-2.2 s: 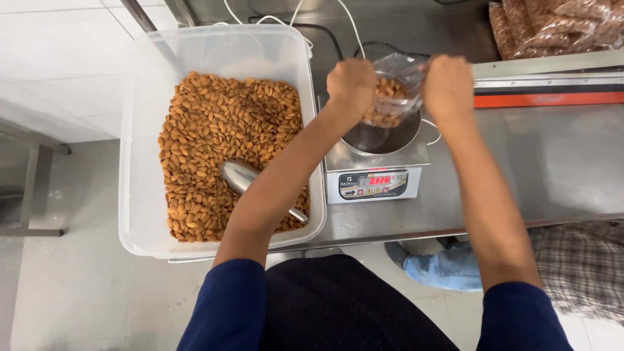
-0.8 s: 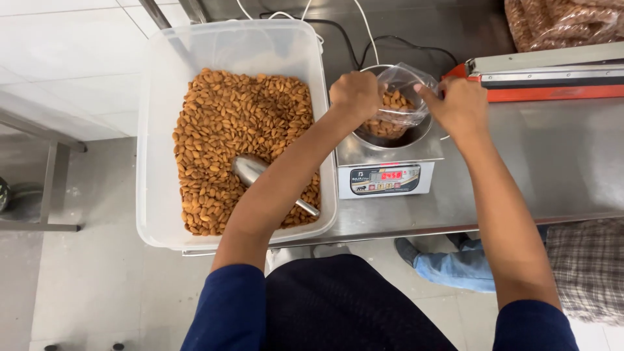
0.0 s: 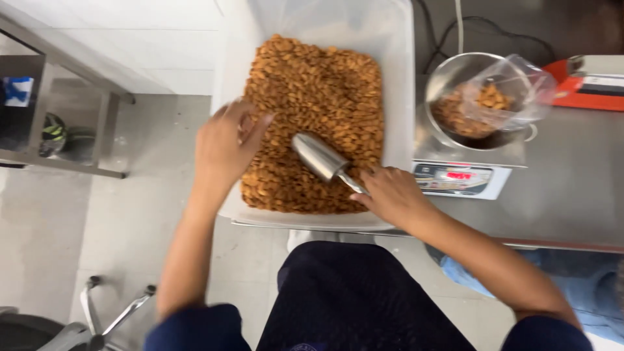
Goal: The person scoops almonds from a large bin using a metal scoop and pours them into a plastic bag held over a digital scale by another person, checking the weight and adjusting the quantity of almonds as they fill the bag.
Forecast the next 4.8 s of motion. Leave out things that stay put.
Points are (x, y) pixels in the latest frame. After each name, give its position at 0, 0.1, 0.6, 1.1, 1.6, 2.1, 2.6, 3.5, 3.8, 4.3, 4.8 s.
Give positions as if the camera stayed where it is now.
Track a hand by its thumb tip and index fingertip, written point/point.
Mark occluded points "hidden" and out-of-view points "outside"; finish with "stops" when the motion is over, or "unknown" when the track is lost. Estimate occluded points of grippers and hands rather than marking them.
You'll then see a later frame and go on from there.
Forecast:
metal scoop: (324, 159) (320, 160) (317, 163) (338, 156) (310, 157) (309, 158) (300, 145) (337, 134) (373, 149) (537, 150) (621, 165)
large translucent bin of almonds: (314, 112) (312, 113) (306, 118) (299, 121) (299, 121) (299, 121) (305, 117) (322, 129) (316, 128) (308, 129) (310, 127)
left hand: (273, 119)/(252, 117) (232, 146)/(217, 140) (221, 176)/(195, 154) (194, 259)/(204, 233) (159, 266)/(184, 268) (196, 263)/(213, 257) (227, 136)/(223, 128) (262, 54)/(257, 55) (267, 62)/(260, 63) (266, 71)/(261, 68) (264, 69)/(259, 67)
right hand: (351, 198)/(368, 184) (350, 196)/(366, 186) (357, 194)/(359, 189) (376, 181)/(387, 187) (322, 156)/(338, 188) (316, 163)/(318, 179) (301, 148)/(312, 166) (355, 163)/(354, 188) (395, 186)/(400, 219) (557, 200)/(529, 226) outside/(597, 230)

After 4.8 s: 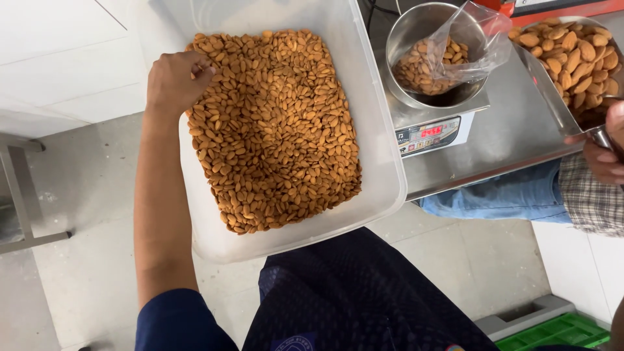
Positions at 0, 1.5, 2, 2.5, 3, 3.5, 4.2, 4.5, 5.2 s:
metal scoop: (575, 76) hidden hidden hidden (566, 65) (542, 43) (428, 50) (319, 138) (306, 149)
left hand: (211, 71)/(204, 71) (211, 68)/(206, 69) (213, 68)/(208, 68) (215, 68)/(209, 69) (215, 69)/(208, 70) (189, 57)/(183, 52) (187, 104)/(142, 99) (182, 103)/(141, 97) (245, 82)/(227, 68)

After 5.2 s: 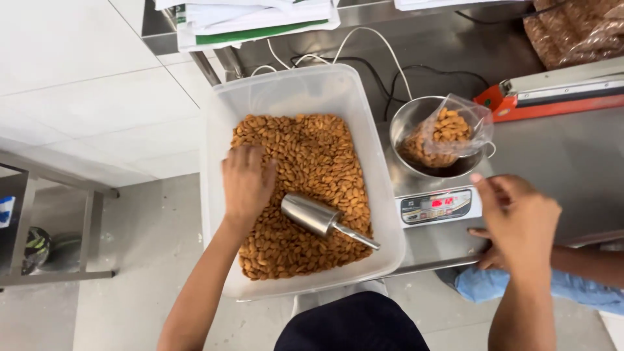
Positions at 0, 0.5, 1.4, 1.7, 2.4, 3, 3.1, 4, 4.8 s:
metal scoop: (315, 215) (315, 215) (315, 215) (315, 215) (314, 202) (297, 136) (280, 142) (296, 157) (272, 169)
left hand: (273, 159)/(261, 148) (440, 135)/(413, 150) (414, 130)/(386, 150) (247, 145)/(239, 158) (230, 149)/(223, 155) (218, 153)/(214, 160) stops
right hand: (472, 180)/(485, 183) (486, 120)/(501, 145) (473, 132)/(500, 131) (401, 194)/(412, 180) (361, 206)/(349, 190) (329, 143)/(328, 136) (310, 146)/(318, 144) (311, 160)/(334, 161) (286, 168)/(288, 182)

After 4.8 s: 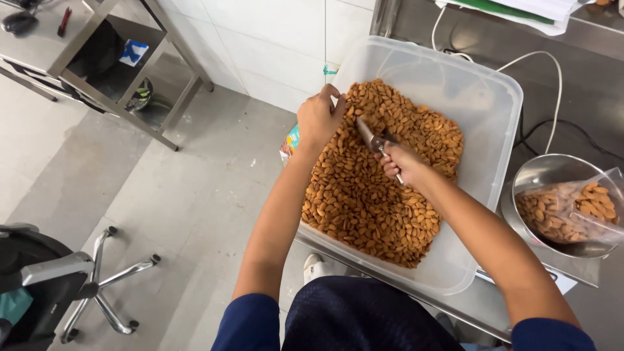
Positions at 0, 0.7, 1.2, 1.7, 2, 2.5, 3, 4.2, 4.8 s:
metal scoop: (372, 138) (419, 138) (389, 158) (383, 163) (383, 159) (406, 133) (386, 129) (441, 159) (414, 186)
left hand: (343, 96)/(336, 97) (343, 98)/(336, 98) (342, 100)/(336, 98) (345, 98)/(337, 95) (344, 98)/(336, 95) (350, 97)/(339, 91) (346, 99)/(338, 82) (348, 97)/(339, 93) (346, 98)/(340, 98)
right hand: (386, 144)/(379, 159) (442, 149)/(435, 170) (397, 164)/(398, 180) (384, 156)/(382, 173) (385, 164)/(384, 178) (414, 145)/(431, 158) (414, 143)/(423, 142) (456, 174)/(459, 181) (425, 193)/(449, 203)

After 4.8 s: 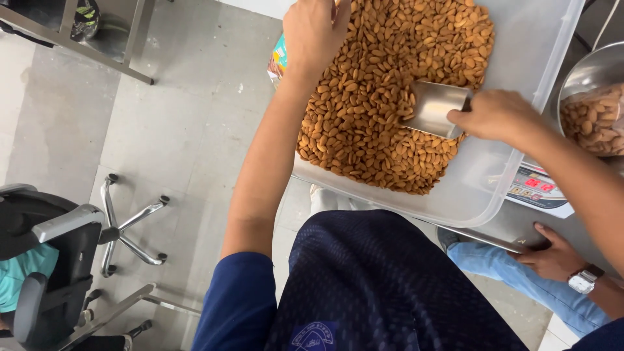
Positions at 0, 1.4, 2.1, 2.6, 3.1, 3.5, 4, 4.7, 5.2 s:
metal scoop: (435, 109) (414, 29) (457, 2) outside outside outside outside outside outside
large translucent bin of almonds: (424, 86) (423, 73) (414, 75) (399, 62) (382, 63) stops
left hand: outside (352, 0)/outside (354, 24)/(345, 3) (351, 44)/(344, 30) (342, 43)/(327, 40) (335, 35)/(324, 36) (342, 32)/(330, 31) stops
right hand: (448, 116)/(475, 124) (429, 71)/(418, 78) (463, 59)/(450, 77) outside outside outside (533, 215)/(497, 242) stops

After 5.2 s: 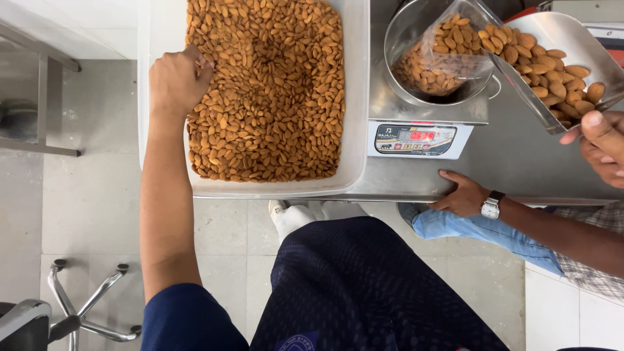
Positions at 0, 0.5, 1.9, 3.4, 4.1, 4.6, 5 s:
clear plastic bag of almonds: (445, 51) (445, 51) (445, 51) (445, 51) (455, 59) (448, 53) (446, 52)
metal scoop: (554, 69) (530, 76) (529, 83) (371, 128) (354, 171) stops
left hand: (209, 65)/(198, 69) (205, 68)/(189, 55) (178, 48)/(115, 10) (190, 43)/(143, 5) (420, 45)/(384, 59) (428, 36)/(416, 35) (427, 32)/(412, 40)
right hand: (444, 168)/(427, 204) (445, 212)/(436, 209) (447, 174)/(426, 209) (407, 166)/(406, 154) (512, 40)/(529, 45) (504, 36)/(510, 45) (502, 32)/(512, 46)

